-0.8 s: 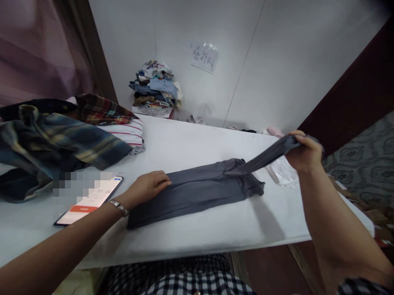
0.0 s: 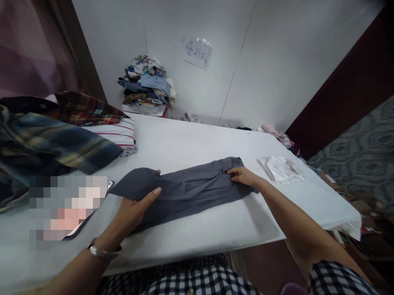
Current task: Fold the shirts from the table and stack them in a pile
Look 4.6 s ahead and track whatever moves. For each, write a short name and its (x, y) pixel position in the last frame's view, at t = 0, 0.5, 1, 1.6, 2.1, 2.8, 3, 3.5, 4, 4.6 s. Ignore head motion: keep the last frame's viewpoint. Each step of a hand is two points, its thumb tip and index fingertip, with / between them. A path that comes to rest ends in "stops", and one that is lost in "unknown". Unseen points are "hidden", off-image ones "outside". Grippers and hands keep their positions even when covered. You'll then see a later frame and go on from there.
dark gray long-sleeve shirt: (191, 190) (190, 191) (196, 189) (194, 189) (194, 190) (193, 192) (195, 191) (197, 192) (198, 193) (197, 189)
left hand: (159, 186)/(159, 173) (139, 192)/(128, 178) (149, 200)/(150, 202) (123, 164)/(117, 165) (147, 176)/(145, 179) (152, 190)/(150, 191) (153, 193)/(153, 196) (135, 181)/(135, 189) (136, 190)/(139, 185) (140, 175)/(139, 178)
right hand: (232, 179)/(227, 176) (240, 172)/(240, 171) (237, 169)/(237, 169) (233, 178)/(228, 174) (237, 167)/(239, 168) (229, 161)/(227, 160) (213, 171)/(209, 170) (206, 168)/(201, 170) (208, 168)/(206, 170) (208, 163)/(208, 167)

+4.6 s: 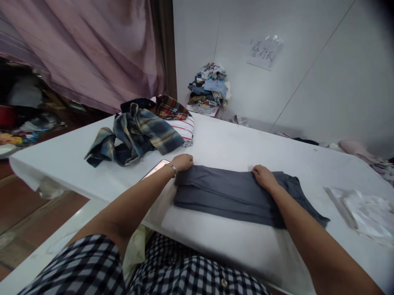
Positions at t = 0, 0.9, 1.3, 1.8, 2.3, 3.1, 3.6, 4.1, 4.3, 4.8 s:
left hand: (192, 163)/(191, 165) (198, 174)/(195, 175) (198, 170)/(193, 168) (195, 164)/(192, 168) (191, 173)/(192, 177) (195, 171)/(195, 173) (195, 162)/(194, 164) (186, 171)/(185, 171) (190, 168)/(189, 167) (191, 173)/(185, 164)
right hand: (254, 170)/(252, 174) (267, 181)/(264, 183) (263, 188)/(259, 187) (275, 193)/(270, 187) unknown

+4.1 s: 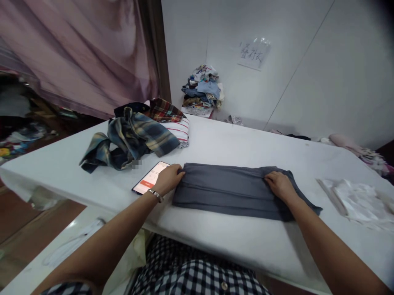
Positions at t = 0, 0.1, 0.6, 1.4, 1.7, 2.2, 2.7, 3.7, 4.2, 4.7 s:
dark gray long-sleeve shirt: (236, 190) (237, 190) (235, 189) (234, 189) (244, 192) (259, 193) (245, 189) (248, 192) (250, 190) (252, 188)
left hand: (183, 172)/(182, 172) (187, 168)/(186, 168) (189, 173)/(182, 166) (189, 173)/(183, 168) (196, 170)/(193, 160) (222, 172)/(216, 164) (214, 169)/(211, 162) (240, 162)/(230, 151) (240, 184)/(235, 172) (245, 190)/(241, 176)
right hand: (267, 178)/(264, 180) (271, 173)/(268, 175) (259, 184)/(256, 178) (248, 193)/(245, 184) (257, 190)/(253, 182) (281, 184)/(275, 180) (267, 188)/(260, 182) (260, 179)/(252, 171) (263, 186)/(262, 173) (271, 193)/(270, 179)

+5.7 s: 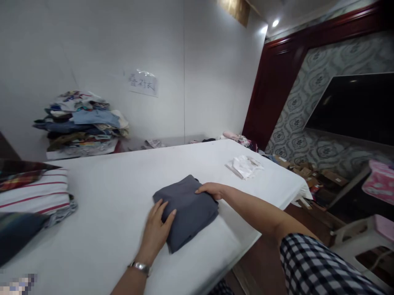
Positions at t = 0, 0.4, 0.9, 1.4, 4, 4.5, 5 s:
dark gray long-sleeve shirt: (188, 210) (216, 175) (234, 168) (244, 163) (247, 167) stops
blue and yellow plaid shirt: (17, 232) hidden hidden hidden (103, 227) (143, 222) (162, 209)
left hand: (172, 209)/(168, 203) (169, 207)/(167, 205) (169, 210)/(167, 209) (169, 211)/(168, 209) (177, 187)/(178, 188) (129, 214)/(128, 202) (85, 238)/(67, 237)
right hand: (194, 194)/(193, 197) (224, 164)/(221, 161) unknown

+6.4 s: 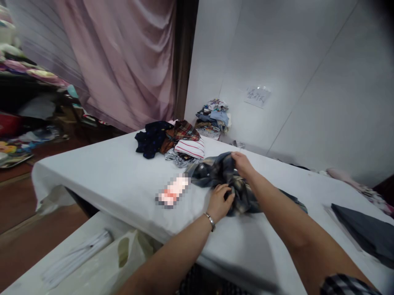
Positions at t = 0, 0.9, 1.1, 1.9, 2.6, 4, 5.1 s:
blue and yellow plaid shirt: (234, 182) (270, 205) (272, 196) (253, 176) (249, 176) (255, 195) (276, 119)
left hand: (232, 195)/(233, 191) (240, 192)/(239, 190) (235, 174)/(234, 174) (259, 144)/(265, 137) (234, 184)/(233, 184) (224, 191)/(227, 190) unknown
right hand: (228, 152)/(230, 159) (311, 221)/(300, 201) (326, 208)/(316, 189) (307, 195)/(311, 186) (301, 198)/(305, 189) (319, 218)/(319, 214) (392, 130)/outside

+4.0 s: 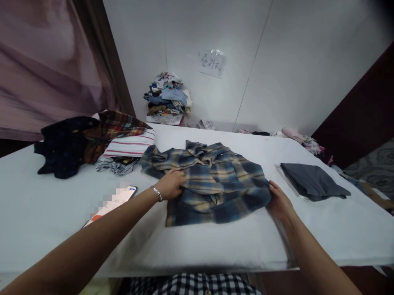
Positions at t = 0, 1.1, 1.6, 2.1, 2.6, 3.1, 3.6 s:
blue and yellow plaid shirt: (212, 182) (219, 93) (206, 165) (205, 174) (209, 175) (205, 177) (206, 181)
right hand: (267, 186)/(268, 180) (317, 90)/(322, 83) (281, 174)/(281, 170) (260, 219)/(265, 195) (281, 194)/(283, 183) (283, 191)/(278, 179) (276, 230)/(273, 207)

